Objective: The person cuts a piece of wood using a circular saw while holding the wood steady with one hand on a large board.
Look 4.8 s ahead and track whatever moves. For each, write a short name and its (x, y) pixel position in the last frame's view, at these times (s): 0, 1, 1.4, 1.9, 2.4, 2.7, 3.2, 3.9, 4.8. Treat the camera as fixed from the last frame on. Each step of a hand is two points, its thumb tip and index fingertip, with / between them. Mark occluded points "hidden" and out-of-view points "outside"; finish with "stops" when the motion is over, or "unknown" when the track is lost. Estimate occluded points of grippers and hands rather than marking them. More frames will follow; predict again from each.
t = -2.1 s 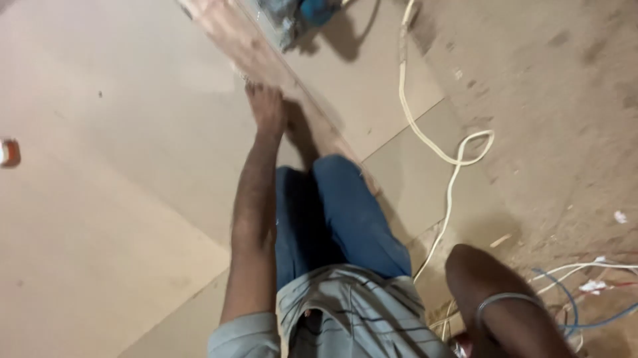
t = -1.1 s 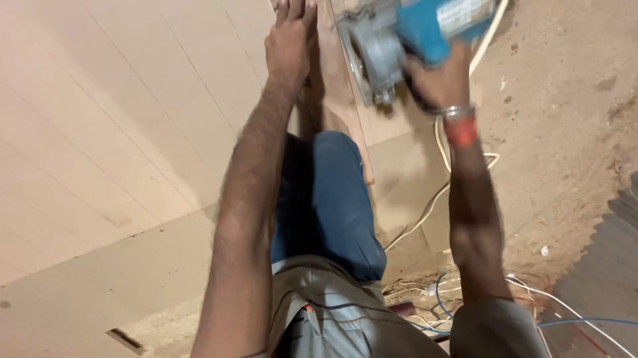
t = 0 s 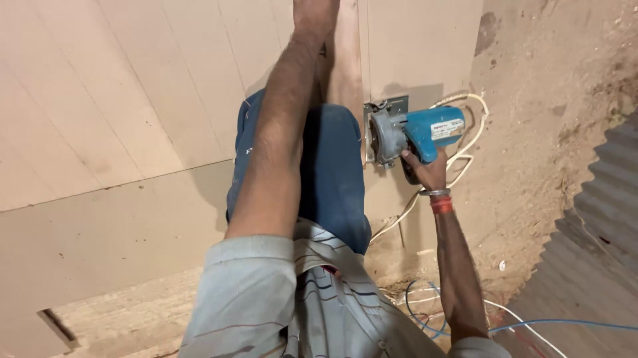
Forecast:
blue circular saw: (414, 131) (417, 109) (420, 75) (426, 77) (442, 73) (440, 75) (432, 76) (419, 107) (423, 67)
long wooden guide plank: hidden (353, 20) (353, 18) outside outside outside outside outside outside
cream power cord: (461, 159) (461, 159) (461, 159) (461, 159) (429, 180) (459, 162) (528, 157) (467, 184) (467, 184)
right hand: (405, 151)/(411, 146) (405, 125)/(413, 114) (407, 91)/(415, 80) (399, 100)/(429, 85) (398, 138)/(416, 128) (465, 169)/(470, 163) (536, 113)/(556, 97) (401, 124)/(409, 112) (401, 82)/(410, 74)

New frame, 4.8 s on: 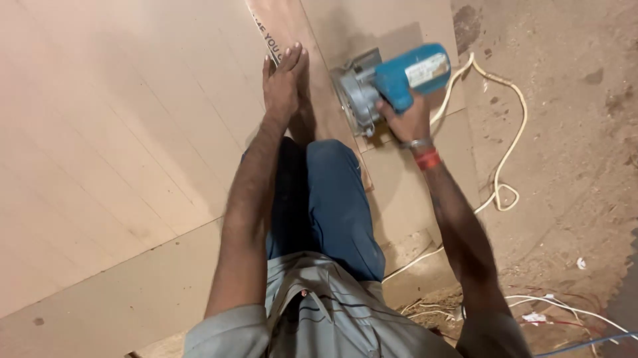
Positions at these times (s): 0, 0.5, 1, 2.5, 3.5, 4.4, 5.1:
blue circular saw: (391, 85) (367, 14) (368, 28) outside (410, 105) (413, 102) (389, 132)
long wooden guide plank: (287, 35) (282, 16) outside outside (238, 79) (245, 66) (252, 129)
left hand: (290, 83)/(304, 48) (287, 86)/(301, 51) outside outside (317, 133)/(278, 117) (289, 85)/(247, 65) (293, 184)/(286, 148)
right hand: (376, 102)/(385, 91) (347, 30)/(363, 17) (353, 53)/(366, 42) outside (404, 90)/(424, 89) (399, 82)/(419, 77) (388, 139)/(391, 129)

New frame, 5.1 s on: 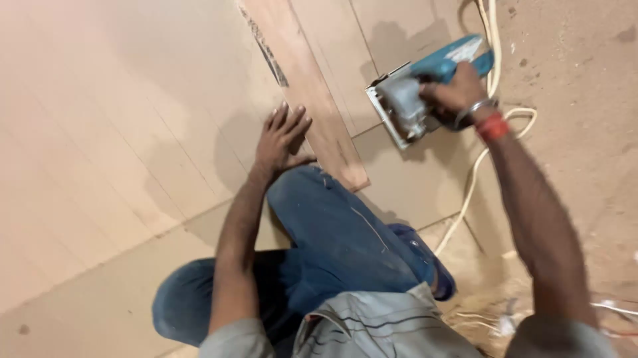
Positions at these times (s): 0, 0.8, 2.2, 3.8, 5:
blue circular saw: (424, 87) (406, 130) outside (401, 131) (367, 48)
long wooden guide plank: (284, 45) (300, 70) outside (302, 63) (274, 31)
left hand: (317, 160)/(310, 119) (320, 162)/(313, 118) outside (276, 47)/(270, 20) (278, 71)/(264, 7)
right hand: (424, 93)/(425, 86) (404, 150)/(411, 145) outside (400, 153)/(404, 140) (360, 65)/(373, 58)

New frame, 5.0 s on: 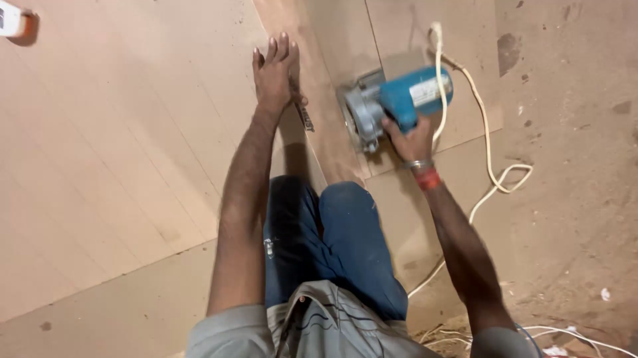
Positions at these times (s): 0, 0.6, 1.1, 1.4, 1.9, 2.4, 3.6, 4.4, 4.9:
blue circular saw: (394, 102) outside outside outside outside (418, 148) (419, 154) (388, 171) (374, 192)
long wooden guide plank: (301, 65) (290, 27) outside outside outside (285, 44) (268, 86) (284, 118) (288, 128)
left hand: (300, 102)/(294, 42) (302, 65)/(284, 25) outside outside outside outside (287, 84)/(245, 58) (301, 208)/(296, 167) (301, 210)/(298, 167)
right hand: (385, 119)/(397, 110) outside outside outside outside (404, 154)/(409, 145) (415, 142)/(427, 149) (390, 176)/(392, 161) (375, 210)/(381, 199)

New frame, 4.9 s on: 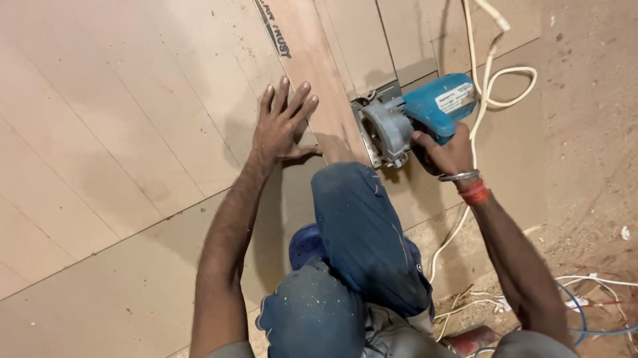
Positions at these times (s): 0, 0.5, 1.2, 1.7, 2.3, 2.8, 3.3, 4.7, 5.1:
blue circular saw: (414, 114) (410, 110) outside outside outside outside (407, 138) outside outside
long wooden guide plank: (301, 45) (294, 26) outside outside outside hidden hidden outside outside
left hand: (321, 155)/(315, 97) (317, 153)/(311, 99) outside outside outside unknown
right hand: (417, 135)/(421, 124) (412, 134)/(422, 114) outside outside outside outside (406, 168)/(411, 163) outside outside

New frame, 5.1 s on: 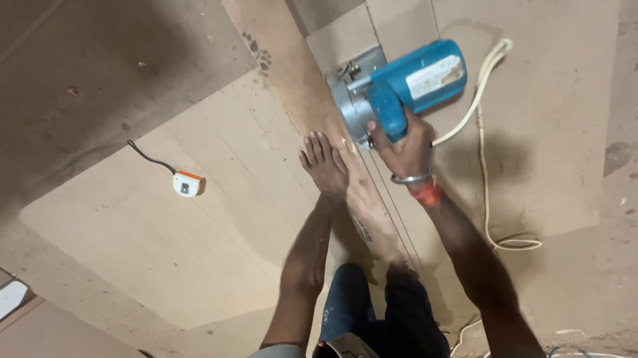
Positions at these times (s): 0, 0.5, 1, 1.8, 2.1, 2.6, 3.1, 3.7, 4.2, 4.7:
blue circular saw: (394, 94) (348, 9) (457, 245) (459, 264) (475, 251) (528, 234) (551, 268) outside outside outside
long wooden guide plank: (329, 139) (333, 139) (346, 162) (327, 207) (336, 199) (363, 188) (434, 207) (494, 220) (471, 167) (480, 130)
left hand: (334, 150)/(319, 135) (331, 148)/(317, 132) (328, 136)/(313, 119) (353, 210)/(317, 196) (346, 184)/(306, 172) (391, 240)/(379, 211) (427, 264)/(436, 232) (482, 290)/(493, 253) (439, 80)/(393, 51) (428, 28)/outside
right hand: (371, 122)/(382, 108) (331, 22)/(352, 11) (437, 259)/(447, 244) (453, 255)/(463, 256) (472, 246)/(488, 239) (535, 226)/(546, 228) (552, 282)/(559, 265) (635, 327)/outside outside outside

